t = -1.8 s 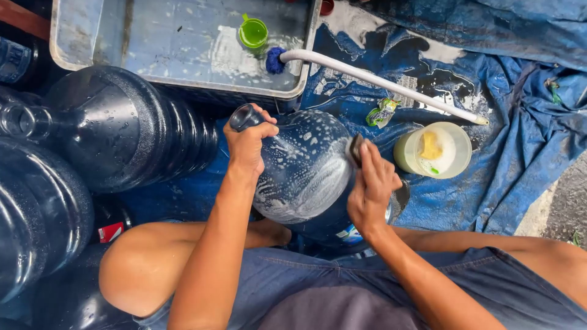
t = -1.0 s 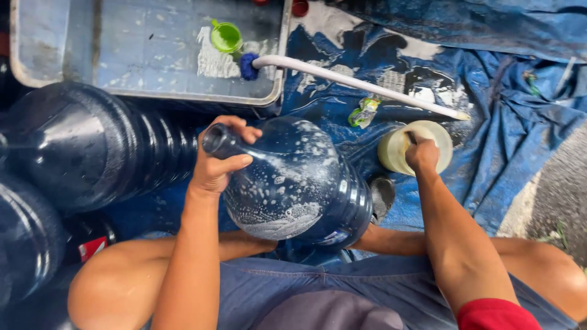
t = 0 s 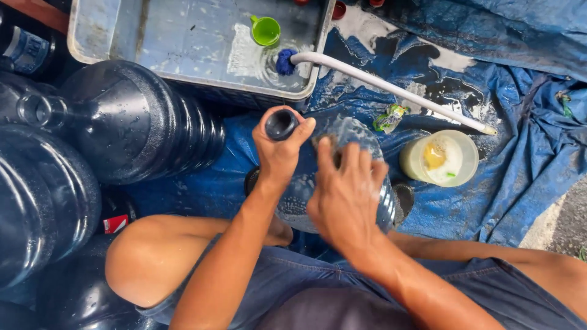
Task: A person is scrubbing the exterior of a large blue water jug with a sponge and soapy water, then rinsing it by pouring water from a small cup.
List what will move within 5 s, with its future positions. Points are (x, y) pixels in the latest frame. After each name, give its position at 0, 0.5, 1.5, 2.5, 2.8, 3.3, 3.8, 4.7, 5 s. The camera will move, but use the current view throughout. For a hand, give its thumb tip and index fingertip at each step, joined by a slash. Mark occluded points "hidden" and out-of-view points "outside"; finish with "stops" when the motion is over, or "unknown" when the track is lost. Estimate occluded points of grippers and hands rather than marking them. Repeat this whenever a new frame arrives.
large blue water jug: (326, 174) (310, 179) (317, 171) (314, 182) (319, 185) (322, 189) (320, 182) (316, 188) (301, 184)
dark scrubbing sponge: (327, 147) (332, 169) (307, 206) (367, 164) (329, 196) (348, 141) (317, 178) (365, 162) (342, 197)
left hand: (316, 124)/(300, 119) (294, 125)/(275, 115) (287, 116)/(272, 108) (296, 143)/(284, 121) (303, 151)/(292, 127) (310, 153)/(301, 132) (303, 130)/(291, 111) (288, 136)/(265, 122) (274, 137)/(256, 119)
right hand: (325, 179)/(320, 140) (356, 195)/(329, 167) (320, 238)/(302, 213) (370, 181)/(369, 160) (357, 212)/(328, 195) (364, 160)/(346, 139) (343, 202)/(310, 176) (372, 183)/(371, 156) (356, 212)/(342, 196)

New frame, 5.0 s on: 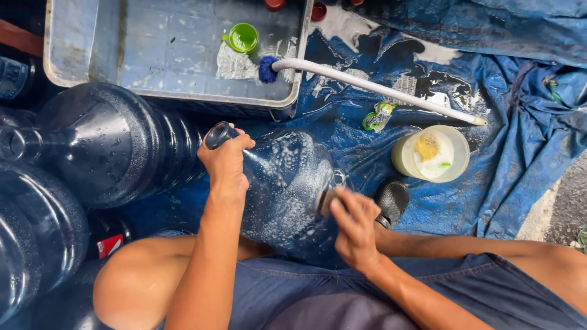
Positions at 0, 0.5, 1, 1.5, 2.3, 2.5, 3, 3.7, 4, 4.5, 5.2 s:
large blue water jug: (286, 191) (296, 190) (296, 189) (296, 180) (296, 182) (294, 185) (294, 188) (291, 190) (286, 191) (286, 191) (291, 182)
dark scrubbing sponge: (327, 202) (347, 164) (311, 164) (291, 218) (313, 216) (337, 157) (286, 214) (293, 194) (291, 175) (300, 167) (311, 223)
left hand: (254, 144)/(234, 127) (266, 156)/(250, 130) (264, 155)/(251, 129) (259, 165)/(248, 140) (253, 162)/(244, 137) (255, 163)/(247, 139) (261, 168)/(256, 143) (271, 168)/(267, 145) (270, 168)/(266, 145) (269, 169)/(266, 146) (256, 158)/(247, 134)
right hand: (342, 216)/(326, 201) (356, 183)/(349, 160) (336, 188)/(308, 165) (331, 226)/(300, 214) (332, 239)/(312, 221) (351, 184)/(341, 158) (329, 225)/(284, 214) (338, 204)/(291, 183) (329, 195)/(279, 171) (338, 191)/(298, 164) (323, 243)/(309, 230)

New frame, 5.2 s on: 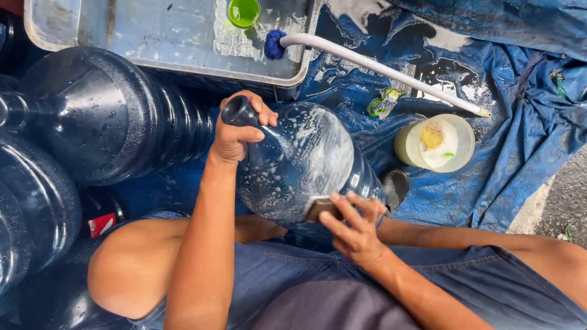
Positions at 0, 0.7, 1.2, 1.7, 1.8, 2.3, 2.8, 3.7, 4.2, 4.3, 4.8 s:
large blue water jug: (301, 167) (304, 167) (310, 162) (326, 160) (321, 153) (303, 155) (301, 156) (307, 158) (305, 161) (306, 161) (300, 164)
dark scrubbing sponge: (320, 209) (313, 197) (318, 203) (440, 138) (431, 144) (358, 138) (319, 153) (321, 197) (361, 147) (347, 147) (326, 202)
left hand: (267, 139)/(257, 114) (266, 141)/(259, 114) (270, 130)/(258, 104) (282, 149)/(280, 91) (280, 122)/(254, 77) (269, 112)/(249, 94) (266, 112)/(252, 93) (283, 136)/(270, 116) (280, 135)/(265, 114) (281, 131)/(265, 110) (273, 142)/(262, 117)
right hand: (332, 230)/(318, 216) (327, 223)/(311, 203) (346, 215)/(320, 203) (444, 149)/(442, 138) (426, 150)/(430, 150) (367, 157)/(371, 126) (338, 173)/(319, 153) (347, 214)/(322, 199) (372, 171)/(366, 147) (358, 182)/(352, 149) (340, 224)/(327, 207)

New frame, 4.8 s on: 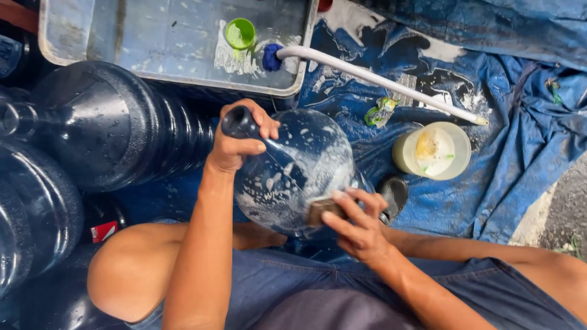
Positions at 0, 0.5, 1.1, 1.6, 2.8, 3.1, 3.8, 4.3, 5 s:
large blue water jug: (295, 172) (305, 183) (309, 178) (297, 171) (301, 167) (307, 163) (307, 151) (302, 150) (302, 148)
dark scrubbing sponge: (321, 210) (342, 128) (304, 120) (327, 159) (430, 131) (424, 148) (374, 147) (348, 154) (348, 160)
left hand: (268, 151)/(258, 127) (291, 161)/(285, 138) (299, 151)/(287, 78) (268, 109)/(238, 95) (269, 123)/(252, 101) (261, 160)/(241, 128) (255, 125)/(231, 118) (249, 129)/(227, 122) (248, 128)/(224, 122)
right hand: (335, 232)/(322, 215) (370, 156)/(345, 125) (320, 140)/(310, 114) (347, 182)/(326, 160) (435, 152)/(433, 130) (420, 156)/(421, 146) (367, 166)/(375, 142) (335, 172)/(349, 148) (334, 180)/(350, 151)

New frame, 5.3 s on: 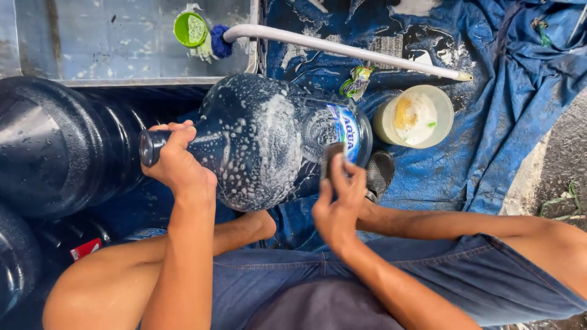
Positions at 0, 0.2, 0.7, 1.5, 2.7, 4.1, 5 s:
large blue water jug: (264, 143) (269, 143) (270, 147) (275, 156) (272, 148) (272, 145) (278, 157)
dark scrubbing sponge: (334, 159) (329, 182) (356, 152) (353, 145) (315, 171) (362, 123) (390, 132)
left hand: (192, 133)/(167, 132) (197, 131)/(170, 130) (204, 134)/(177, 132) (217, 143)/(187, 132) (206, 136)/(180, 131) (207, 131)/(180, 128) (219, 154)/(186, 136)
right hand: (323, 179)/(331, 155) (324, 201)/(329, 177) (348, 167)/(360, 142) (351, 166)/(354, 137) (302, 189)/(320, 155) (363, 138)/(362, 117) (396, 145)/(395, 129)

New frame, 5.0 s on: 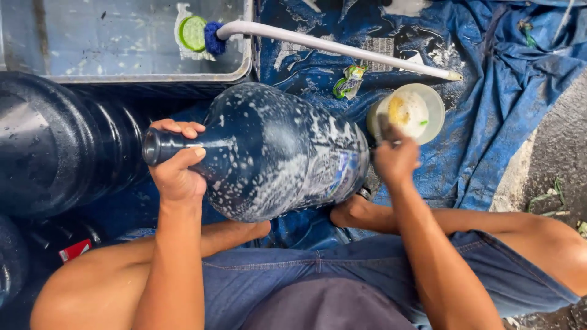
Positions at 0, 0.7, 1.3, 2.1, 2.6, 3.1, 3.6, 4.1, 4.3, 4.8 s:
large blue water jug: (271, 154) (257, 159) (253, 157) (257, 157) (260, 147) (260, 150) (261, 146) (258, 153) (264, 158) (257, 158)
dark scrubbing sponge: (383, 128) (354, 123) (295, 113) (284, 170) (314, 145) (311, 124) (298, 187) (307, 153) (321, 134) (294, 147)
left hand: (211, 151)/(176, 133) (182, 118)/(153, 120) (182, 124)/(151, 122) (184, 121)/(152, 118) (196, 142)/(160, 120) (203, 145)/(167, 125) (183, 118)/(153, 114) (193, 124)/(162, 118) (206, 128)/(176, 119) (201, 125)/(171, 112)
right hand: (389, 141)/(388, 126) (357, 142)/(364, 116) (299, 135)/(301, 114) (297, 188)/(289, 170) (326, 163)/(317, 147) (320, 146)/(315, 124) (285, 212)/(302, 178) (297, 178)/(307, 142) (323, 155)/(326, 128) (305, 171)/(303, 144)

